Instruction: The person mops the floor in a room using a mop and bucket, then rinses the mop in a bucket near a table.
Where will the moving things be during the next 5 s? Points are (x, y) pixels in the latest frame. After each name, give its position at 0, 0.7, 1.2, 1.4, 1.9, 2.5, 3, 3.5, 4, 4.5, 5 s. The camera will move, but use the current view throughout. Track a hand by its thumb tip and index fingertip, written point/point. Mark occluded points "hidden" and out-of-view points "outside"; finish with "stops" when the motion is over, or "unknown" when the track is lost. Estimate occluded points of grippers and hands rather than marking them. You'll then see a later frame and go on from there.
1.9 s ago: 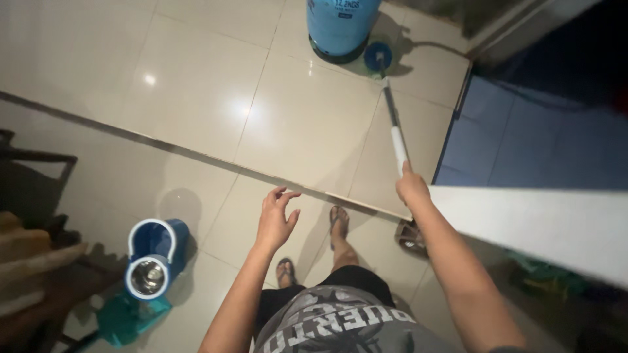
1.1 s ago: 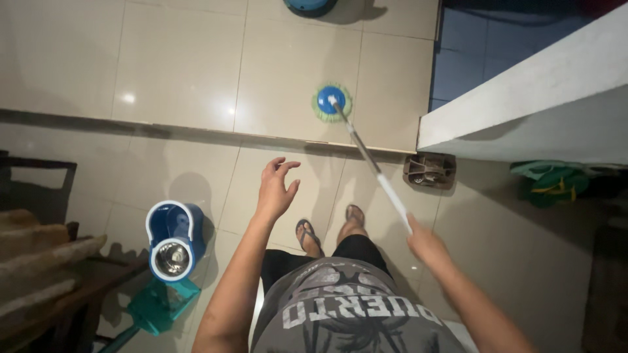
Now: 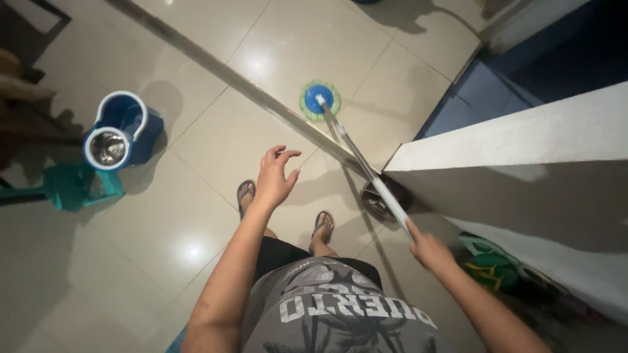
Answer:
spin mop with blue and green head: (358, 157) (371, 161) (320, 118) (297, 101) (335, 135) (320, 107) (332, 127) (342, 47) (332, 59) outside outside
left hand: (297, 173)/(298, 154) (301, 181)/(300, 162) (281, 179)/(278, 159) (269, 178)/(264, 159) (279, 171)/(276, 152) (231, 136)/(229, 116) (224, 101)/(229, 82) (206, 78)/(209, 58) (236, 35)/(238, 15) (224, 23)/(224, 4) (213, 35)/(212, 15)
right hand: (414, 246)/(409, 219) (455, 243)/(447, 215) (389, 180)/(379, 161) (357, 157)/(345, 143) (416, 203)/(405, 178) (395, 164)/(393, 151) (359, 217)/(368, 200) (358, 121)/(369, 109) (365, 140)/(371, 122) (347, 58)/(348, 44) (348, 39)/(353, 25)

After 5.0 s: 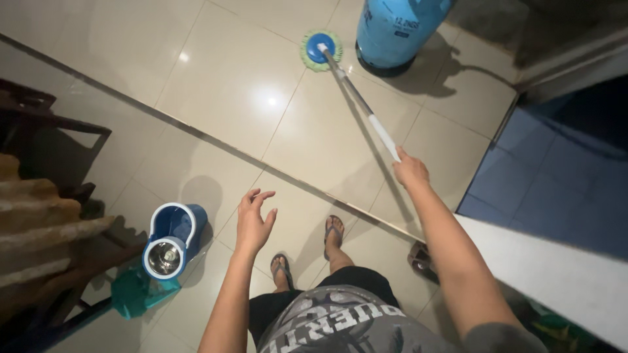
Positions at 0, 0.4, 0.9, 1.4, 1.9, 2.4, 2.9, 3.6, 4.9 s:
spin mop with blue and green head: (356, 95) (369, 170) (369, 263) (386, 182) (362, 165) (346, 169) (402, 185) (345, 142) (323, 137)
left hand: (275, 212)/(272, 194) (270, 225)/(272, 208) (269, 258)/(276, 243) (264, 250)/(267, 234) (301, 230)/(304, 213) (291, 222)/(290, 205) (311, 219)/(313, 201) (276, 254)/(274, 237) (217, 258)/(215, 241)
right hand: (394, 161)/(396, 144) (395, 250)/(403, 228) outside/(385, 349) (388, 262)/(401, 239) (396, 257)/(393, 226) (394, 252)/(395, 229) (447, 278)/(452, 254) (376, 220)/(378, 193) (348, 211)/(353, 184)

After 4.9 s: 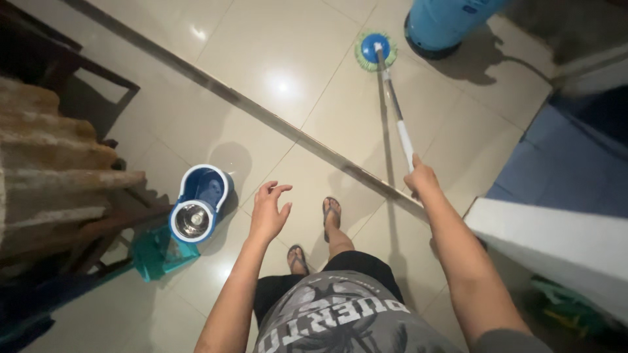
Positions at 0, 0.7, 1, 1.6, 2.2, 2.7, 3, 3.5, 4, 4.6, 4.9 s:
spin mop with blue and green head: (394, 100) (367, 108) (327, 169) (309, 201) (345, 231) (373, 171) (383, 236) (408, 175) (386, 223) (390, 190) (368, 255)
left hand: (289, 206)/(289, 189) (262, 204)/(262, 187) (223, 229)/(225, 211) (213, 254)/(217, 237) (229, 253)/(235, 237) (244, 247)/(250, 231) (276, 245)/(283, 229) (276, 239)/(282, 223) (293, 241)/(300, 225) (279, 252)/(286, 236) (277, 261)/(287, 246)
right hand: (412, 176)/(416, 151) (383, 192)/(387, 164) (334, 262)/(342, 234) (314, 280)/(326, 262) (347, 328)/(362, 310) (371, 246)/(384, 232) (378, 335)/(392, 317) (406, 254)/(418, 239) (386, 326)/(398, 305) (387, 274)/(397, 256) outside/(372, 335)

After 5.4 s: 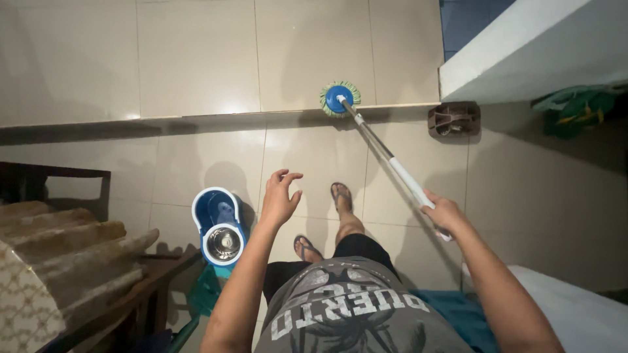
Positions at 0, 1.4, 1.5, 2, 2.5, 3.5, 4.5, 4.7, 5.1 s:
spin mop with blue and green head: (375, 140) (361, 71) (347, 52) outside outside outside outside outside outside
left hand: (300, 193)/(300, 176) (328, 113)/(326, 96) (318, 106)/(316, 89) (267, 58)/(265, 41) (259, 42)/(257, 27) (311, 13)/outside (356, 9)/outside (360, 10)/outside (365, 4)/outside
right hand: (423, 208)/(425, 189) (424, 129)/(420, 113) (407, 108)/(402, 94) (339, 36)/(334, 24) (331, 36)/(330, 24) (419, 38)/(424, 26) (448, 31)/(449, 15) outside outside

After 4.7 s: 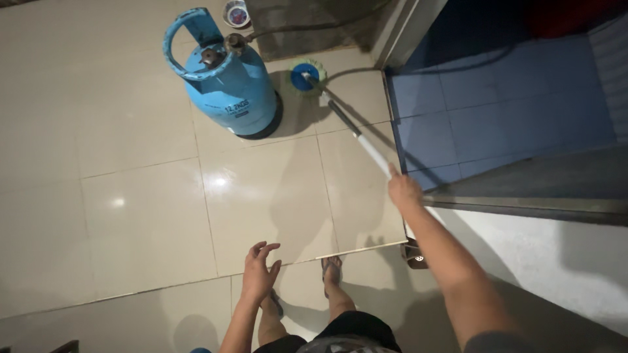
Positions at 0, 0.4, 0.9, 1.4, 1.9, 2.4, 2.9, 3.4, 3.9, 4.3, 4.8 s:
spin mop with blue and green head: (343, 118) (386, 101) (385, 102) (387, 111) (396, 153) (404, 129) (403, 132) (389, 159) (378, 100) (390, 98) (386, 165)
left hand: (279, 263)/(277, 246) (283, 257)/(281, 239) (287, 254)/(286, 236) (294, 256)/(293, 238) (303, 256)/(303, 238) (312, 253)/(313, 235) (310, 250)/(310, 232) (310, 251)/(310, 233) (298, 257)/(296, 240) (294, 262)/(292, 244) (279, 295)/(277, 277)
right hand: (393, 179)/(390, 161) (426, 166)/(431, 151) (414, 165)/(422, 150) (411, 175)/(419, 159) (427, 238)/(436, 220) (430, 191)/(438, 174) (430, 196)/(437, 179) (421, 241)/(429, 218) (418, 157)/(418, 141) (425, 153)/(430, 139) (411, 234)/(418, 214)

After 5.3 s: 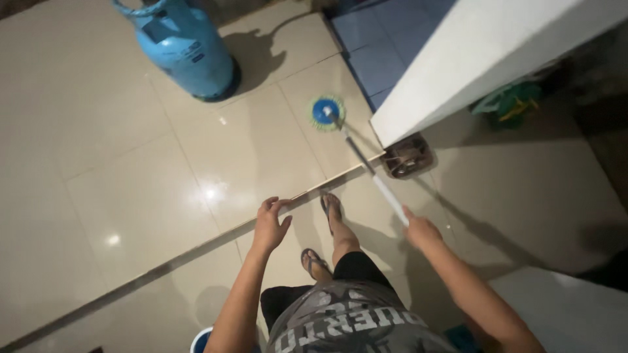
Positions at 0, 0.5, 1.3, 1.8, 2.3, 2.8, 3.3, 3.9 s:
spin mop with blue and green head: (360, 156) (378, 168) (349, 96) (340, 123) (274, 230) outside outside outside
left hand: (290, 218)/(288, 201) (314, 208)/(314, 191) (339, 206)/(328, 193) (334, 235)/(321, 224) (297, 329)/(279, 326) outside outside outside
right hand: (406, 226)/(407, 205) (441, 200)/(430, 191) (345, 73)/(329, 53) (334, 121)/(335, 116) (251, 240)/(258, 233) outside outside outside

